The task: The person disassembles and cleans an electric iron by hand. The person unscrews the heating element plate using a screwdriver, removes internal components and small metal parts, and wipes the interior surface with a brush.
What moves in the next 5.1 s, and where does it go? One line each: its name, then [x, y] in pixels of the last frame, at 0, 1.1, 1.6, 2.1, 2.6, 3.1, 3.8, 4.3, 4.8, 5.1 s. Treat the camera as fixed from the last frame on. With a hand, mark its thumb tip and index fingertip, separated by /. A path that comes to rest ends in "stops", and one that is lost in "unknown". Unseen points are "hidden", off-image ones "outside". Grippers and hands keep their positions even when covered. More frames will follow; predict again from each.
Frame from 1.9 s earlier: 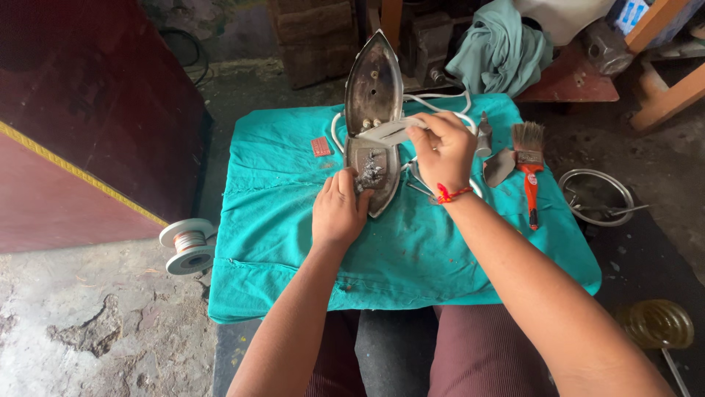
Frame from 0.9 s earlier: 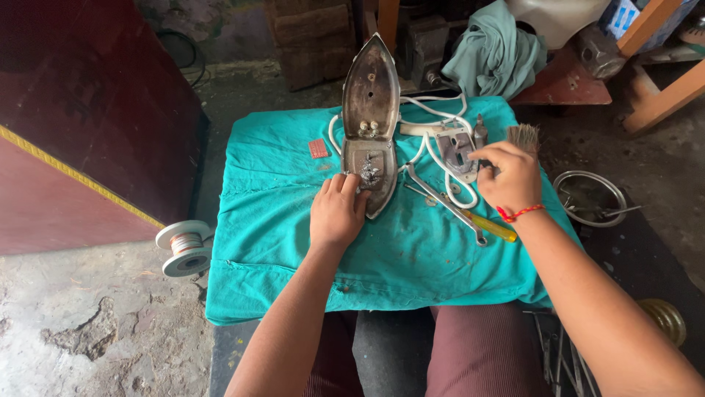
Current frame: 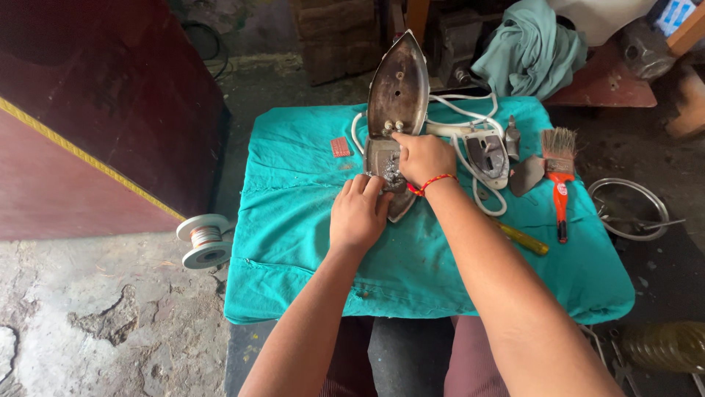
iron soleplate: [389, 176] [392, 180] [392, 185] [382, 207] [378, 222] stops
iron cover with black handle and cord: [398, 88] [400, 92] [401, 95] [400, 99] [401, 100] [401, 103] [388, 119] [377, 123] [390, 121] [390, 123]
left hand: [389, 195]/[381, 186] [370, 194]/[348, 163] [371, 191]/[356, 184] [359, 219]/[351, 195] [394, 128]/[359, 83] [375, 90]/[366, 106] [369, 151]/[351, 145] [365, 158]/[350, 133] [374, 155]/[363, 145] [375, 154]/[364, 145]
right hand: [405, 147]/[394, 135] [439, 125]/[437, 123] [433, 127]/[432, 126] [423, 128]/[423, 127] [423, 133]/[423, 130] [427, 126]/[424, 126] [436, 132]/[435, 130] [416, 143]/[416, 138] [409, 155]/[409, 155] [408, 158]/[407, 152]

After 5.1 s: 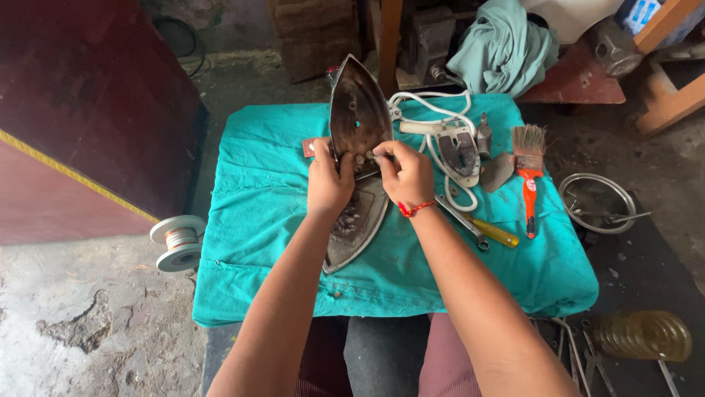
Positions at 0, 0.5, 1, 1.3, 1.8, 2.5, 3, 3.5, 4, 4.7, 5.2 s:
right hand: [381, 156]/[379, 151] [379, 159]/[375, 154] [377, 160]/[372, 154] [375, 160]/[371, 153] [371, 162]/[372, 154] [371, 161]/[370, 155] [367, 163]/[375, 162] [367, 164]/[373, 159] [375, 168]/[370, 155] [374, 156]/[387, 176] [379, 190]/[375, 184]

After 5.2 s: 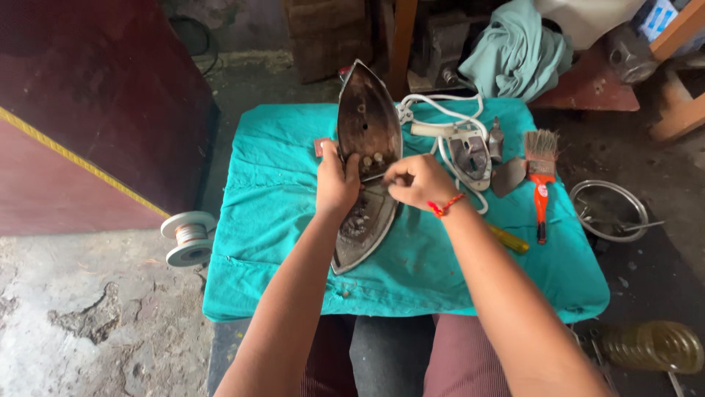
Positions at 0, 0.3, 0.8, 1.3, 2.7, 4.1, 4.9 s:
right hand: [392, 190]/[387, 184] [391, 199]/[392, 191] [373, 162]/[377, 160] [372, 167]/[369, 158] stops

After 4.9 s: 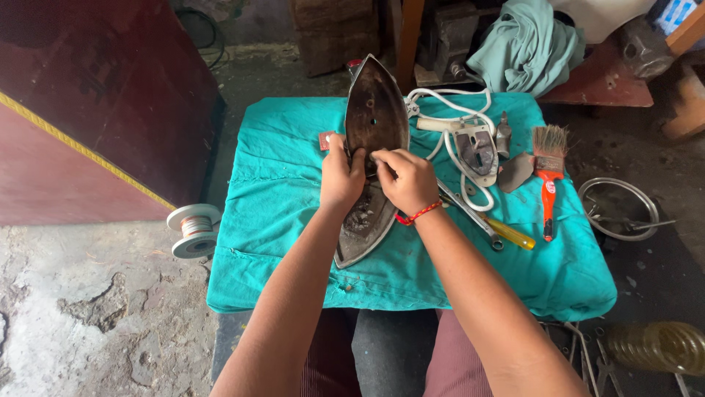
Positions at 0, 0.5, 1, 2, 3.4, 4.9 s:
left hand: [360, 149]/[350, 143] [361, 151]/[351, 144] [360, 150]/[350, 145] [360, 150]/[351, 145] [360, 147]/[350, 143] [369, 141]/[375, 126]
right hand: [379, 160]/[375, 154] [379, 164]/[373, 156] [378, 161]/[374, 158] [377, 162]/[374, 157] [390, 168]/[378, 158] [408, 159]/[401, 152]

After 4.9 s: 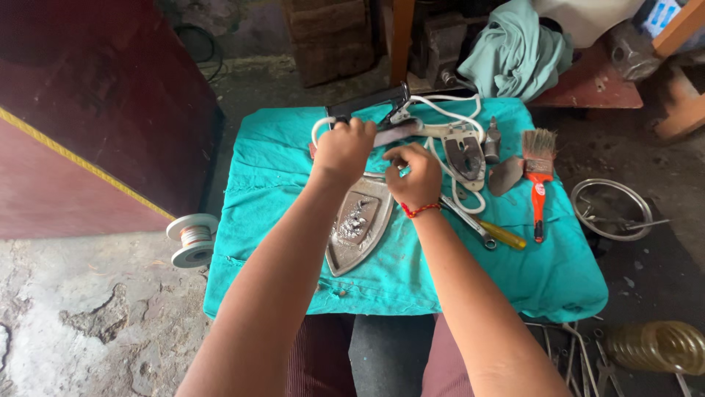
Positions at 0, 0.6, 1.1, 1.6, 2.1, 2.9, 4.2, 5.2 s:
iron soleplate: [357, 223] [357, 223] [351, 225] [364, 234] [363, 179] [368, 173] [374, 180] [369, 206]
iron cover with black handle and cord: [374, 119] [352, 150] stops
left hand: [358, 147]/[363, 133] [325, 203]/[339, 189] [324, 189]/[322, 162] [325, 188]/[325, 166] [324, 192]/[330, 185] [330, 199]/[323, 191] [340, 204]/[326, 182] [347, 217]/[351, 200]
right hand: [395, 164]/[388, 158] [377, 180]/[367, 176] [354, 206]/[357, 200] [367, 214]/[375, 212] [375, 169]/[377, 168] [375, 184]/[368, 184] [384, 191]/[404, 157] [380, 206]/[385, 203]

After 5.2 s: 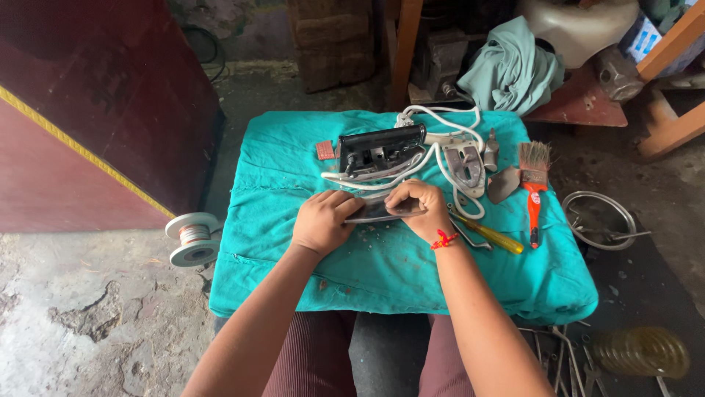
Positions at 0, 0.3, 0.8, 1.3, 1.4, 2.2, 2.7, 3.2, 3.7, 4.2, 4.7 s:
iron soleplate: [377, 210] [379, 198] [380, 179] [381, 179] [379, 180] [377, 176] [378, 178] [382, 177] [379, 186] [380, 191] [387, 189]
left hand: [355, 219]/[360, 203] [355, 211]/[344, 198] [350, 196]/[339, 191] [349, 195]/[342, 188] [350, 197]/[342, 190] [349, 194]/[342, 184] [349, 194]/[342, 186] [353, 195]/[343, 188] [353, 198]/[339, 190] [344, 189]/[338, 179] [360, 220]/[352, 173]
right hand: [386, 210]/[392, 207] [400, 192]/[407, 186] [408, 186]/[411, 182] [411, 274]/[411, 273] [417, 302]/[416, 298] [379, 208]/[379, 197] [376, 203]/[375, 187] [418, 262]/[415, 236] [409, 187]/[413, 172] [419, 186]/[428, 169] [430, 183]/[435, 166]

